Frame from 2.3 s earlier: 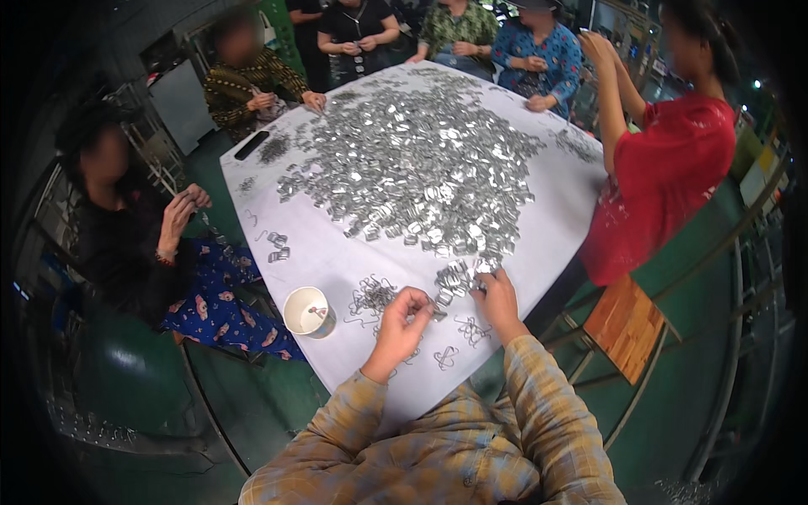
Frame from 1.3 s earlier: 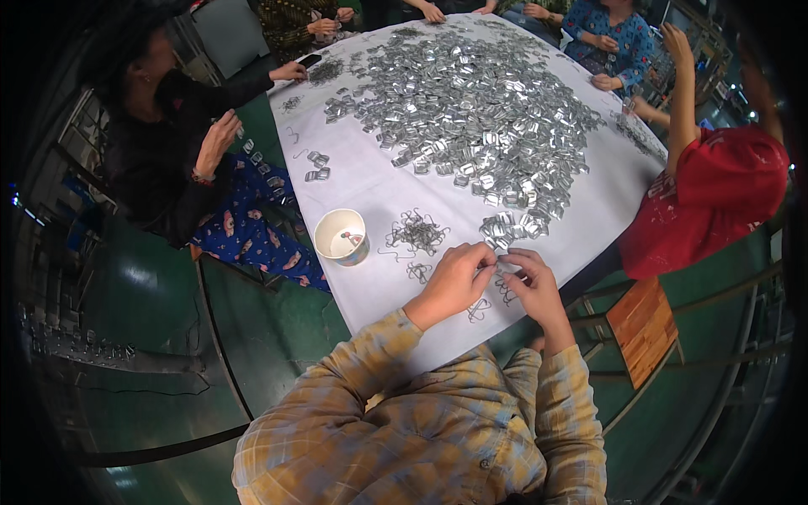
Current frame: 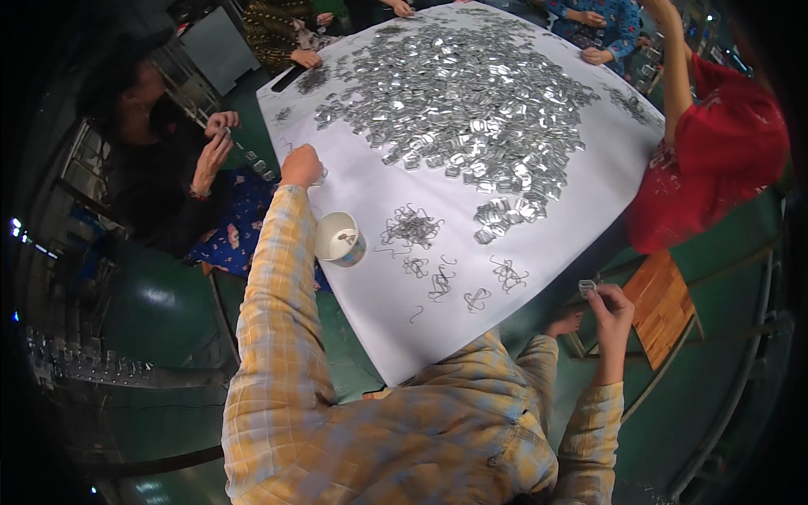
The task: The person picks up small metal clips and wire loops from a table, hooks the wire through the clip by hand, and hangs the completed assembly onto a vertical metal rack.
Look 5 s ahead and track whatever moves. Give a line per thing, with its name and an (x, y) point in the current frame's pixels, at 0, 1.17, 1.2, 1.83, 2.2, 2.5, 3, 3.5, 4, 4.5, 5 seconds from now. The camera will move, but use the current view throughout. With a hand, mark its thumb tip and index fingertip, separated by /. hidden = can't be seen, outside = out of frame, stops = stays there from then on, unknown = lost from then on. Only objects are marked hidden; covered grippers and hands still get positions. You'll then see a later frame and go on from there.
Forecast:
chain of metal clips and wire hooks: (587, 288) (548, 282) (546, 282) (545, 284) (548, 283) (547, 283) (522, 284) (488, 278) (459, 265) (454, 266) (475, 265)
left hand: (312, 162)/(310, 163) (427, 248)/(430, 246) (429, 249)/(432, 247) (475, 262)/(476, 261) (435, 277)/(439, 274) (428, 273)/(430, 270) (458, 271)/(461, 266) (480, 275)/(482, 268) (456, 253)/(453, 251) (459, 256)/(459, 250) (479, 254)/(479, 249)
right hand: (588, 294)/(591, 290) (552, 290)/(555, 286) (550, 290)/(553, 286) (546, 292)/(550, 289) (551, 293)/(554, 289) (549, 293)/(552, 290) (524, 290)/(527, 285) (484, 283)/(486, 278) (484, 255)/(488, 245) (494, 226)/(493, 227) (493, 242)/(492, 238)

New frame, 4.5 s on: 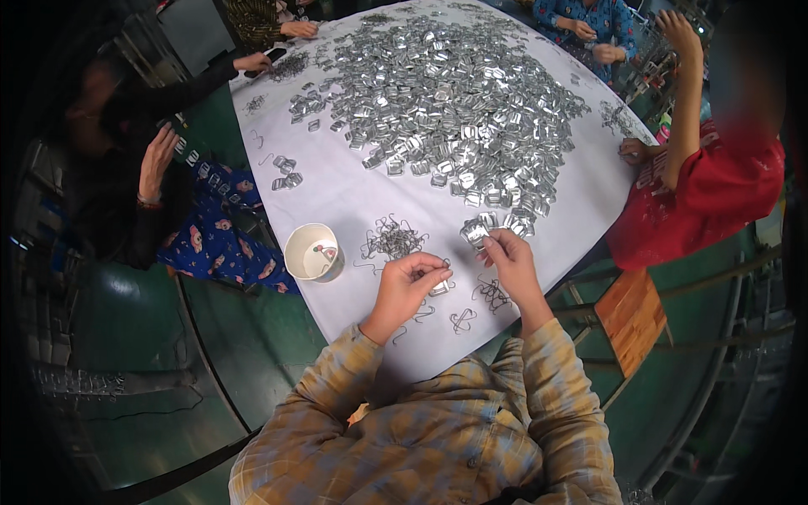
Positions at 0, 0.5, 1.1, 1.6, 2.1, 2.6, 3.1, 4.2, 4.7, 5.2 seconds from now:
chain of metal clips and wire hooks: (439, 285) (464, 287) (491, 269) (492, 277) (490, 278) (487, 280) (465, 262) (498, 268) (506, 260) (501, 265)
small silver metal clip: (484, 242) (480, 259) (503, 253) (494, 274) (492, 277) (489, 277) (468, 261) hidden hidden hidden
small silver metal clip: hidden hidden hidden hidden hidden hidden hidden (506, 251) (523, 246) (515, 258)
left hand: (445, 275)/(445, 268) (468, 276)/(467, 269) (440, 297)/(438, 297) (482, 264)/(483, 258) (483, 267)/(484, 263) (479, 275)/(479, 272) (460, 256)/(456, 253) (490, 271)/(490, 265) (364, 271)/(365, 274) (393, 258)/(396, 256)
right hand: (480, 243)/(478, 242) (485, 265)/(482, 260) (507, 263)/(509, 256) (493, 283)/(496, 276) (488, 285)/(491, 275) (486, 285)/(491, 277) (502, 255)/(510, 237) (504, 256)/(511, 242) (522, 254)/(532, 238) (516, 266)/(524, 242)

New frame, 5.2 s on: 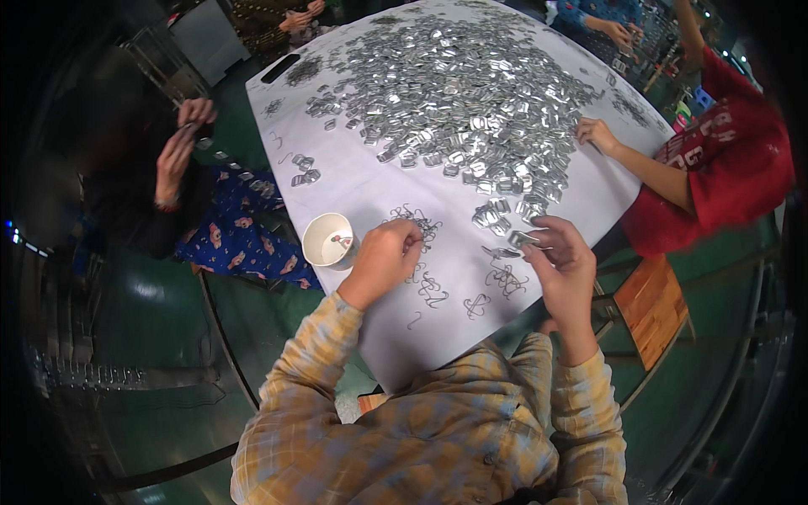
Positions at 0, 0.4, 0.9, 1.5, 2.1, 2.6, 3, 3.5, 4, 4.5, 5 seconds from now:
chain of metal clips and wire hooks: (510, 246) (501, 258) (489, 252) (492, 252) (520, 251) (531, 250) (595, 269) (593, 318) (580, 328) (565, 324) (560, 327)
small silver metal clip: (524, 239) (507, 251) (490, 238) (495, 241) hidden hidden hidden hidden hidden hidden hidden
small silver metal clip: hidden hidden hidden (536, 215) (531, 233) (543, 234) (626, 261) (616, 314) (585, 325) (575, 323) (564, 325)
tangled pile of wire hooks: (415, 226) (415, 226) (415, 226) (415, 226) (415, 226) (415, 226) (421, 231) (429, 274) (448, 281) stops
left hand: (407, 245)/(410, 244) (490, 256)/(490, 252) (474, 234)/(474, 229) (480, 239)/(480, 233) (512, 242)/(514, 233) (523, 258)/(522, 246) (407, 225)/(406, 208) (407, 250)/(407, 251) (430, 236)/(434, 234) (389, 222)/(388, 223) (556, 317)/(558, 310)
right hand: (525, 247)/(532, 223) (508, 259)/(515, 228) (549, 232)/(556, 220) (526, 226)/(535, 212) (528, 240)/(532, 218) (537, 244)/(542, 224) (626, 269)/(638, 253) (614, 320)/(623, 309) (581, 328)/(587, 322) (570, 330)/(577, 320) (550, 337)/(563, 311)

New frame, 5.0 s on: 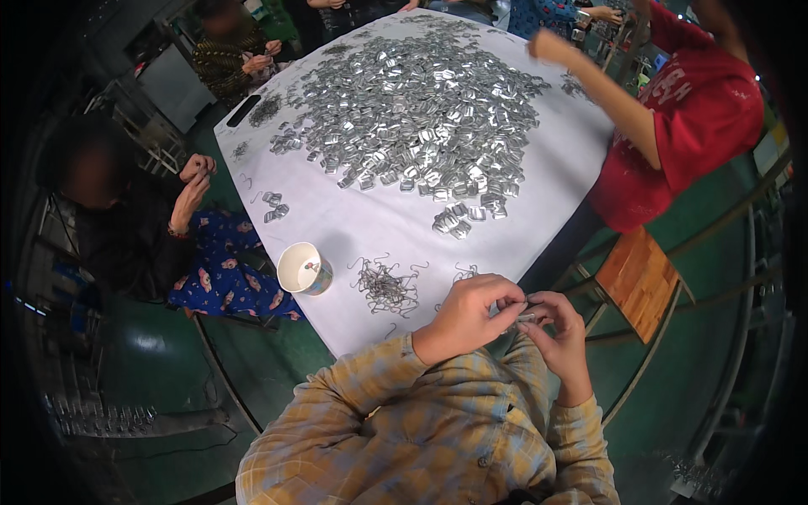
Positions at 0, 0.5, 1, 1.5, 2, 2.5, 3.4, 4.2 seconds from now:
chain of metal clips and wire hooks: (528, 316) (530, 302) (493, 278) (478, 272) (461, 254) (425, 250) (558, 253) (610, 221)
small silver metal clip: (532, 313) (532, 301) (500, 269) (487, 261) (463, 242) (427, 238) hidden hidden
small silver metal clip: hidden hidden hidden hidden hidden hidden (576, 224) (657, 188)
left hand: (520, 306)/(520, 299) (520, 294)/(517, 289) (484, 261)/(482, 253) (466, 252)/(464, 246) (449, 233)/(444, 228) (411, 222)/(403, 216) (552, 246)/(552, 235) (415, 86)/(412, 83)
right hand: (521, 327)/(530, 299) (526, 311)/(540, 280) (495, 279)/(513, 244) (484, 271)/(500, 235) (502, 244)/(515, 216) (477, 223)/(477, 209) (573, 235)/(569, 225) (664, 196)/(656, 187)

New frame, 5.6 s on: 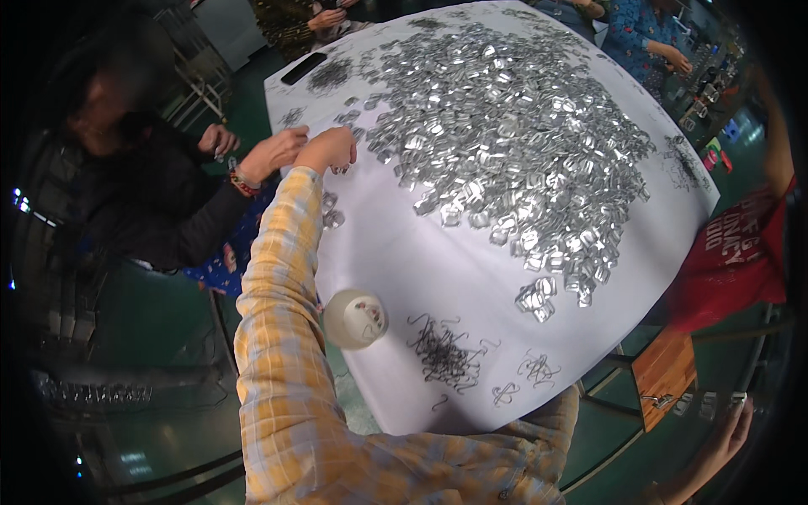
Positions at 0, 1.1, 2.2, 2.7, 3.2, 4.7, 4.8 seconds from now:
chain of metal clips and wire hooks: (701, 403) (599, 413) (577, 414) (561, 420) (573, 425) (595, 394) (594, 395)
small silver metal clip: (739, 399) (617, 408) (579, 413) hidden hidden hidden hidden
small silver metal clip: hidden hidden hidden (595, 294) (590, 293) (610, 392) (609, 392)
left hand: (339, 162)/(349, 162) (479, 329)/(477, 328) (572, 410)/(574, 407) (570, 418)/(571, 414) (576, 423)/(577, 421) (541, 323)/(540, 290) (538, 326)/(540, 295)
right hand: (741, 405)/(739, 393) (617, 413)/(619, 409) (571, 416)/(577, 406) (589, 299)/(596, 291) (584, 304)/(591, 296) (607, 397)/(609, 393) (608, 397)/(609, 394)

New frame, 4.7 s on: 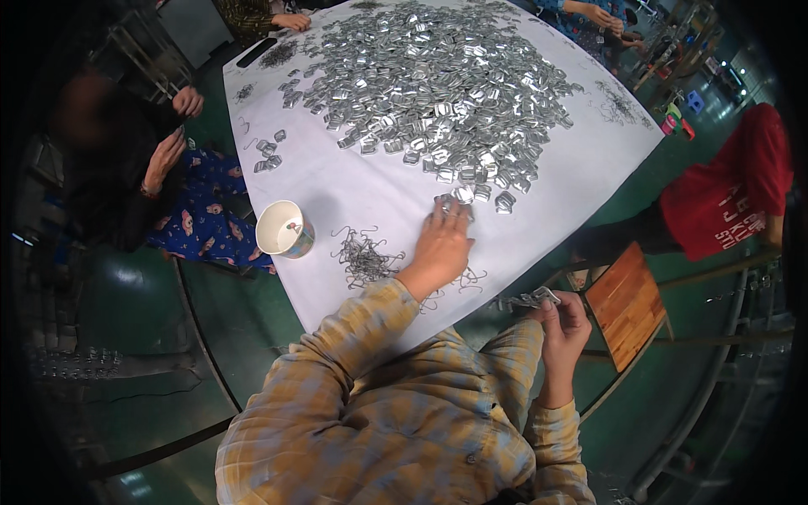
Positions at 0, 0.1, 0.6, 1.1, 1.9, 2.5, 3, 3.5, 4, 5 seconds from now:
chain of metal clips and wire hooks: (530, 299) (530, 301) (515, 304) (500, 307) (497, 311) (498, 313) (504, 309) (504, 302) stops
small silver metal clip: (547, 295) (547, 297) (534, 301) (504, 305) (500, 311) (500, 312) (505, 308) hidden hidden hidden
small silver metal clip: hidden hidden (498, 234) (498, 234) (498, 234) (497, 233) (522, 271) (515, 292) (519, 295) (529, 301)
left hand: (465, 237)/(459, 205) (462, 239)/(460, 209) (369, 229)/(365, 230) (477, 280)/(480, 276) (488, 308)/(488, 305) (492, 307)/(492, 302) (498, 304)/(497, 299) (498, 305)/(498, 300) (502, 305)/(502, 300) (483, 176)/(484, 148)
right hand: (545, 302)/(547, 298) (546, 302)/(548, 299) (533, 307)/(536, 303) (501, 310)/(506, 302) (492, 316)/(498, 309) (497, 239)/(506, 220) (511, 276)/(520, 262) (510, 298)/(519, 291) (514, 301)/(524, 297) (525, 308)/(537, 302)

